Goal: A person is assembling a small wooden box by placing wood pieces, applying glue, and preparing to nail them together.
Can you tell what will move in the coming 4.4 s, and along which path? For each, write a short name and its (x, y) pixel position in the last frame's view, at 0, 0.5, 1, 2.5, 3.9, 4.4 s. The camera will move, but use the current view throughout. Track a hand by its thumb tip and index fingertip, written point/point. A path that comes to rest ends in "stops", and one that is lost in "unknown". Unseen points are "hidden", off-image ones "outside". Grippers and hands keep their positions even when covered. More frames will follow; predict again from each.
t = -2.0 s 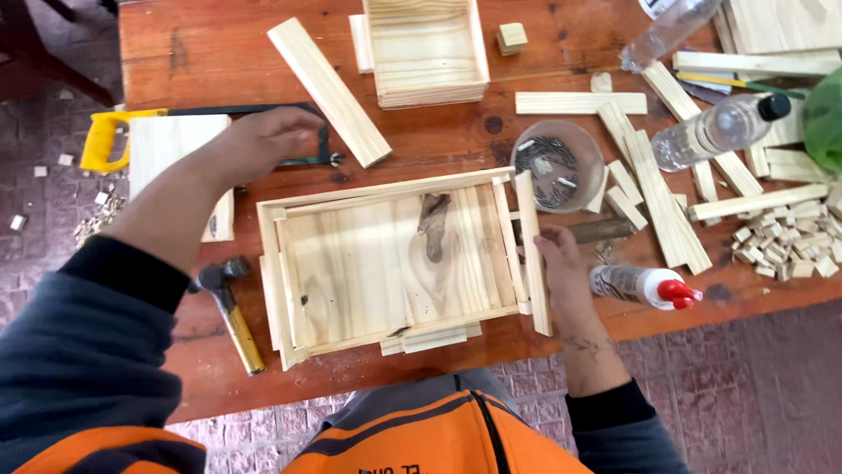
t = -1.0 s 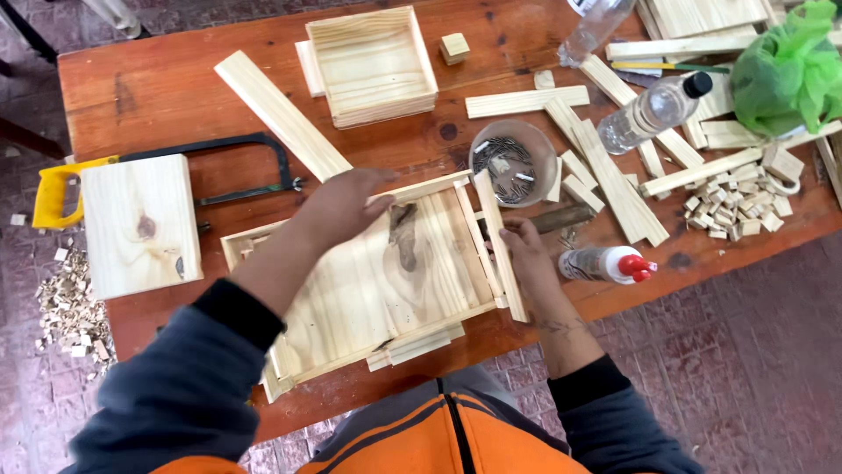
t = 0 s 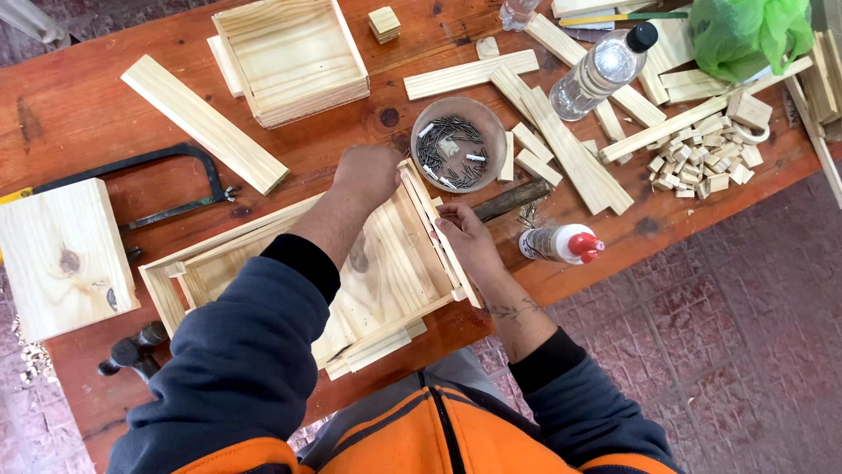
left hand: (396, 173)/(394, 170) (398, 171)/(397, 170) (398, 172)/(400, 166) (391, 177)/(389, 158) (147, 277)/(157, 258) (142, 278)/(156, 261)
right hand: (442, 220)/(442, 208) (441, 219)/(439, 209) (442, 219)/(439, 209) (438, 219)/(439, 207) (254, 246)/(234, 235) (241, 240)/(225, 240)

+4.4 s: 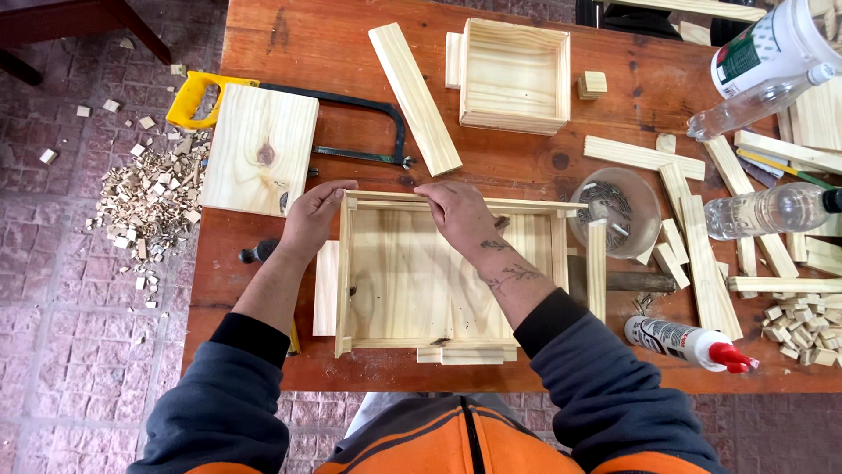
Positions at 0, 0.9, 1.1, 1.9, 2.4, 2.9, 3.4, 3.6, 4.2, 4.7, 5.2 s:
short pine slat: (596, 270) (596, 270) (596, 270) (596, 270) (590, 264) (599, 282) (594, 282) (583, 279) (576, 275) stops
left hand: (338, 191)/(355, 183) (337, 197)/(353, 188) (337, 197)/(352, 187) (342, 192)/(358, 180) (333, 189)/(344, 175) (343, 189)/(349, 171) (381, 167)/(379, 150) (337, 181)/(341, 168) (368, 185)/(362, 157) (549, 210)/(560, 185) (552, 205)/(545, 201)
right hand: (428, 200)/(416, 193) (428, 200)/(416, 190) (427, 199)/(414, 191) (427, 210)/(422, 177) (583, 258)/(600, 246) (585, 290)/(605, 275) (595, 282)/(591, 255) (580, 278)/(580, 253) (574, 276)/(578, 251) (571, 274)/(580, 249) (567, 273)/(576, 250)

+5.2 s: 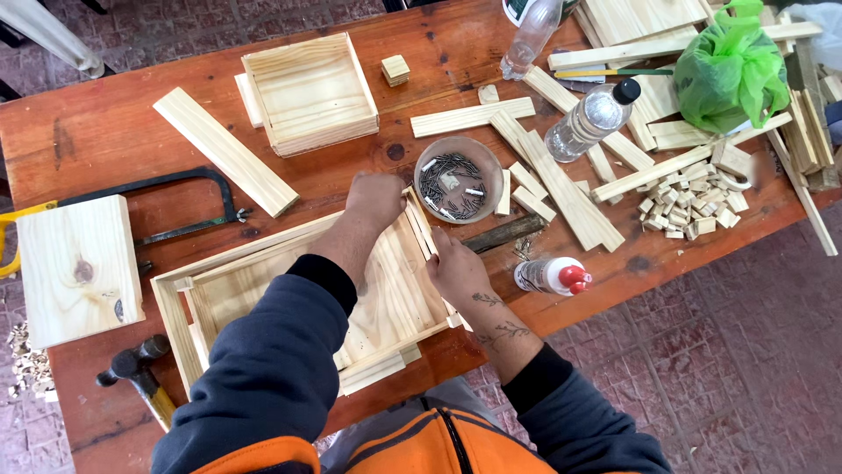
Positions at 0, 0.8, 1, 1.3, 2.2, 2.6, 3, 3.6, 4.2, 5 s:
left hand: (403, 199)/(397, 197) (402, 201)/(398, 194) (403, 210)/(394, 182) (331, 239)/(328, 207) (398, 210)/(401, 188) (398, 205)/(402, 193) (398, 201)/(403, 197) (400, 200)/(402, 201) (400, 202)/(403, 202) (409, 214)/(400, 167)
right hand: (435, 258)/(435, 233) (434, 258)/(436, 231) (434, 257)/(436, 232) (427, 262)/(436, 233) (438, 249)/(431, 244) (440, 251)/(429, 244) (440, 254)/(429, 248) (438, 253)/(429, 247) (441, 256)/(429, 255) (436, 252)/(431, 267)

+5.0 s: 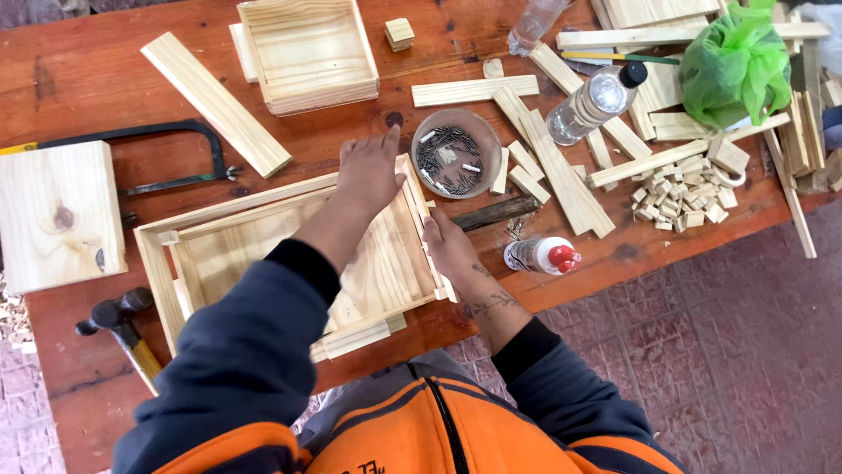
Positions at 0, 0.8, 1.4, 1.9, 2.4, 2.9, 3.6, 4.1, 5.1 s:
left hand: (402, 178)/(396, 128) (165, 255)/(145, 225) (162, 242)/(152, 217) (150, 241)/(152, 222) (178, 209)/(170, 179) (332, 188)/(328, 163) (321, 184)/(319, 170) (321, 185)/(318, 179) (326, 192)/(319, 177)
right hand: (427, 218)/(420, 233) (416, 201)/(418, 177) (420, 194)/(420, 171) (418, 197)/(419, 170) (417, 198)/(418, 174) (405, 202)/(414, 176) (404, 204)/(414, 182) (410, 207)/(416, 184) (435, 211)/(440, 194)

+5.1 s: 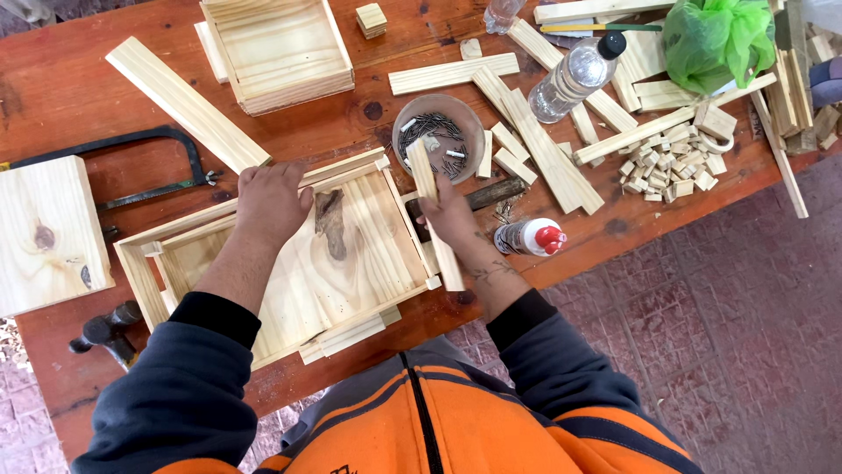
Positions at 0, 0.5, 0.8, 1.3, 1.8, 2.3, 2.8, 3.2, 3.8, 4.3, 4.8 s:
short pine slat: (434, 215) (449, 219) (432, 233) (527, 279) (522, 272) stops
longer pine slat: (454, 72) (454, 72) (454, 72) (454, 72) (454, 72) (447, 76) outside (406, 218) (369, 339) stops
white glue bottle with red cap: (528, 237) (528, 237) (528, 237) (528, 237) (528, 237) (528, 237) (528, 241) (537, 231) (560, 160) (547, 170) (543, 171)
left hand: (310, 190)/(302, 175) (320, 192)/(312, 159) (335, 192)/(331, 153) (392, 155)/(389, 123) (424, 88)/(422, 82) (429, 98)/(428, 72) (426, 41)/outside (406, 254)/(394, 237) (357, 337)/(378, 340) (357, 341)/(375, 348) (353, 339)/(376, 332)
right hand: (422, 201)/(427, 183) (430, 230)/(450, 200) (432, 262)/(448, 221) (511, 295)/(496, 269) (509, 284)/(518, 277) (529, 260)/(508, 272) (528, 231)/(499, 238) (548, 215)/(526, 216) (578, 163)/(558, 120) (554, 173)/(560, 126) (542, 168)/(577, 134)

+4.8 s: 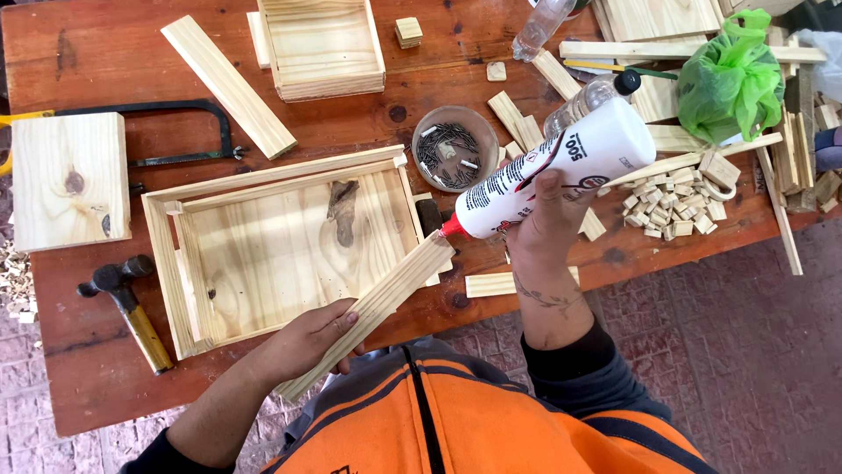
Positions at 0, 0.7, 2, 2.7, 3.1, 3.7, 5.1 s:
longer pine slat: (366, 315) (361, 317) (351, 314) (360, 295) (384, 279) (385, 270) (333, 301)
white glue bottle with red cap: (553, 171) (535, 166) (527, 176) (501, 200) (500, 246) (519, 228) (519, 228)
left hand: (352, 313)/(374, 312) (348, 317)/(370, 311) (339, 310)/(358, 319) (347, 298)/(366, 300) (373, 276)/(390, 280) (377, 269)/(391, 268) (329, 298)/(343, 307)
right hand: (552, 172)/(588, 146) (534, 165)/(572, 136) (524, 171)/(565, 145) (518, 172)/(505, 175) (505, 230)/(493, 233) (517, 240)/(509, 245) (403, 251)/(402, 218)

